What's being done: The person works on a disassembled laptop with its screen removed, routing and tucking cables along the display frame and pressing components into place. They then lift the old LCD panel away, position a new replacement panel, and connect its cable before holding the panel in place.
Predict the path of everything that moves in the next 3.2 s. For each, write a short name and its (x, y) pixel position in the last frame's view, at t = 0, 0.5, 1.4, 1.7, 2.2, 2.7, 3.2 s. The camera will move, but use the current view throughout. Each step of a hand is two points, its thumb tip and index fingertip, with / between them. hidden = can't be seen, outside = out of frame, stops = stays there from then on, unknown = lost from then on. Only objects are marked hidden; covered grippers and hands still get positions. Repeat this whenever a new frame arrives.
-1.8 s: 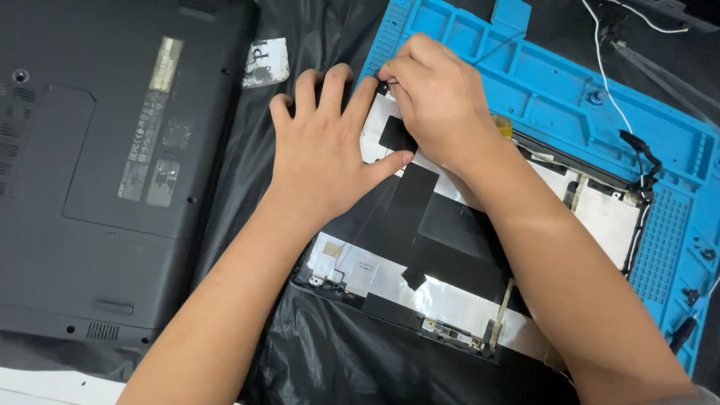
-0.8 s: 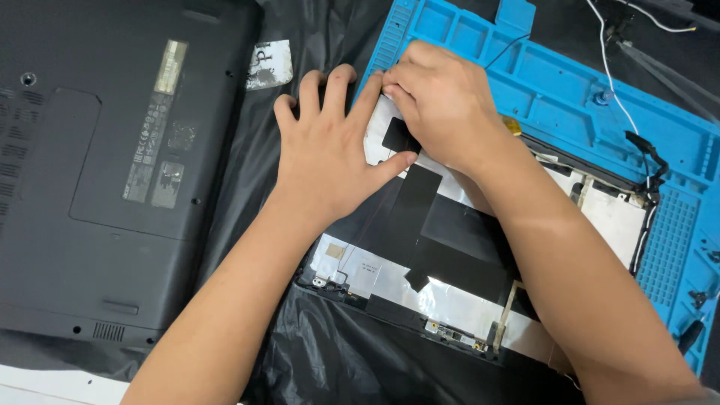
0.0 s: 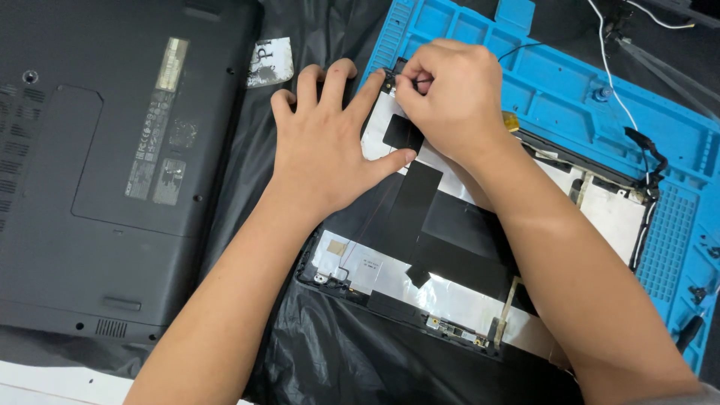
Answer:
thin black antenna wire: (503, 56) (426, 72) (426, 70) (442, 68) (420, 76) (460, 77) (469, 79)
left hand: (408, 158)/(377, 74) (407, 158)/(377, 72) (406, 155)/(386, 77) (404, 153)/(389, 76) (400, 150)/(389, 78) (391, 139)/(384, 76) (398, 134)/(393, 72)
right hand: (401, 81)/(410, 80) (420, 74)/(422, 76) (427, 73)/(430, 65) (426, 73)/(432, 65) (445, 65)/(435, 56) (500, 30)/(507, 37) (459, 227)/(465, 168)

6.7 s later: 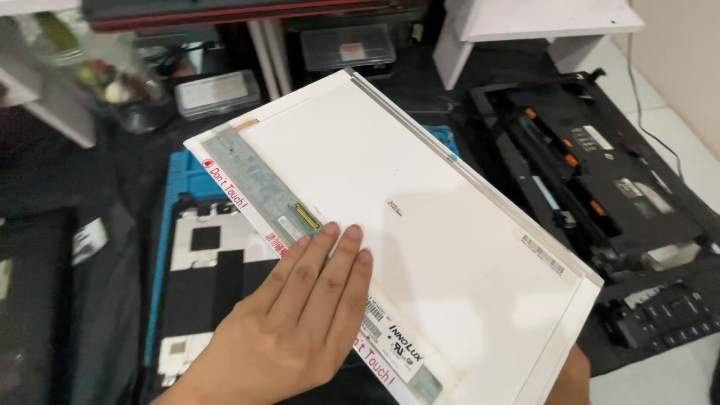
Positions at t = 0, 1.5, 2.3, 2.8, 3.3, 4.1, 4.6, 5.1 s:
LCD panel with white back: (399, 236) (188, 146) (84, 266) (79, 374) (145, 203) (297, 361) (183, 253) (173, 134)
left hand: (347, 298)/(356, 249) (150, 235)/(128, 205) outside unknown

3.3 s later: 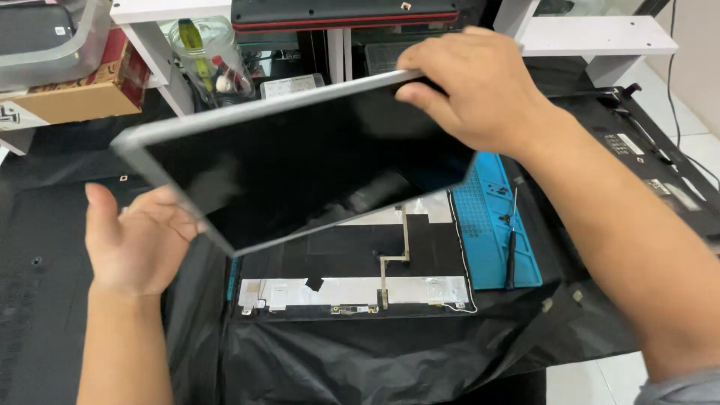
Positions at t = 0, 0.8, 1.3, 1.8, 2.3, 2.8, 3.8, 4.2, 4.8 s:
LCD panel with white back: (309, 160) (407, 289) (323, 203) (315, 123) (260, 126) (253, 131) (189, 147) (212, 145) (267, 124)
display cable with yellow-taped connector: hidden hidden hidden (326, 196) (326, 196) (312, 188) (309, 171) (303, 186) (304, 187)
left hand: (91, 195)/(174, 195) (360, 347)/(378, 304) (325, 249)/(322, 234) (235, 164)/(168, 137) (202, 172)/(191, 161) (198, 173)/(188, 164) (176, 181)/(166, 177) (165, 195)/(158, 187) (187, 165)/(186, 157)
right hand: (402, 107)/(409, 79) (310, 213)/(314, 170) (438, 218)/(407, 204) (461, 108)/(449, 92) (357, 210)/(347, 201) (330, 194)/(318, 188) (315, 164)/(313, 162) (309, 188)/(306, 188) (313, 188)/(309, 183)

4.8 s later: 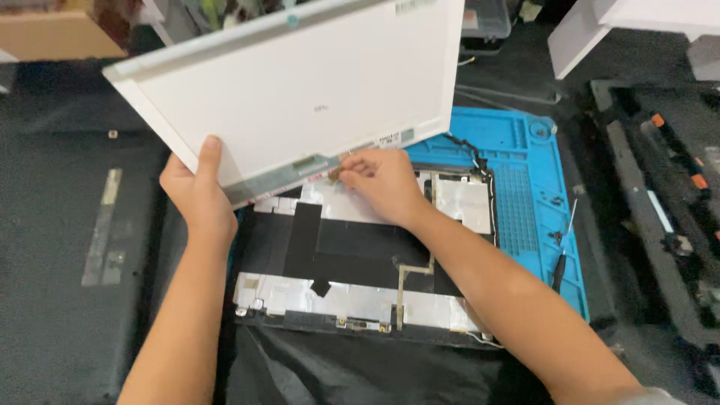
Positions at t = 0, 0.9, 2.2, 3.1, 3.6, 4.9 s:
LCD panel with white back: (302, 99) (311, 96) (312, 112) (273, 113) (280, 121) (287, 121)
display cable with yellow-taped connector: (335, 174) (347, 174) (353, 189) (356, 158) (342, 180) (338, 170)
left hand: (210, 140)/(209, 130) (234, 154)/(245, 148) (229, 165)/(241, 154) (200, 185)/(212, 169) (221, 202)/(234, 187) (260, 205)/(258, 189)
right hand: (345, 176)/(341, 170) (344, 186)/(345, 170) (359, 189)/(355, 182) (366, 158)/(368, 153) (350, 180)/(347, 170) (350, 184)/(344, 172)

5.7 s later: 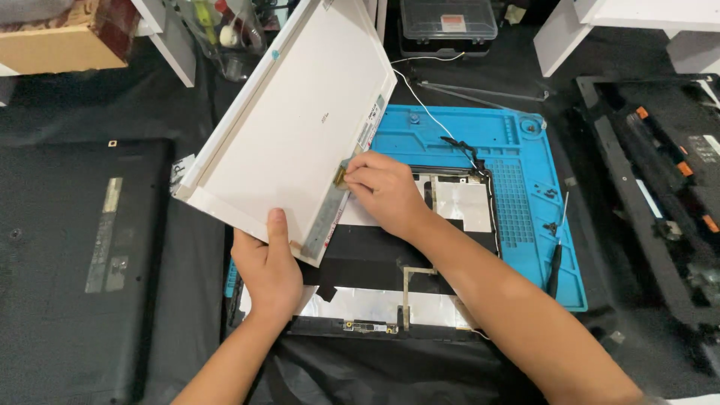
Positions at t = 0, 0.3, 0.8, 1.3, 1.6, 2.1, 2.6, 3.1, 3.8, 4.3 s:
LCD panel with white back: (295, 126) (292, 125) (298, 125) (304, 118) (312, 122) (305, 124) (285, 131) stops
left hand: (275, 211)/(273, 206) (273, 210)/(269, 200) (285, 212)/(282, 209) (272, 202)/(268, 194) (261, 200)/(260, 190) (260, 202)/(262, 194) (260, 209)/(261, 197) (278, 217)/(274, 208) (281, 219)/(276, 210) (275, 217)/(269, 208)
right hand: (348, 183)/(349, 178) (351, 186)/(349, 178) (350, 183)/(350, 177) (385, 145)/(380, 122) (423, 86)/(461, 6) (356, 197)/(352, 175) (347, 189)/(345, 182) (344, 193)/(345, 183) (344, 191)/(346, 185) (350, 190)/(347, 181)

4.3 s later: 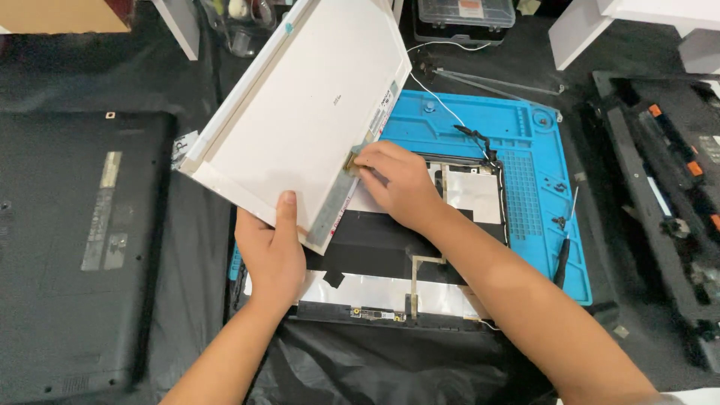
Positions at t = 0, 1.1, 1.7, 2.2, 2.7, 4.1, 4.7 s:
left hand: (288, 196)/(281, 187) (297, 196)/(289, 185) (296, 195)/(289, 187) (296, 194)/(288, 187) (296, 194)/(289, 187) (298, 194)/(293, 190) (304, 198)/(302, 200)

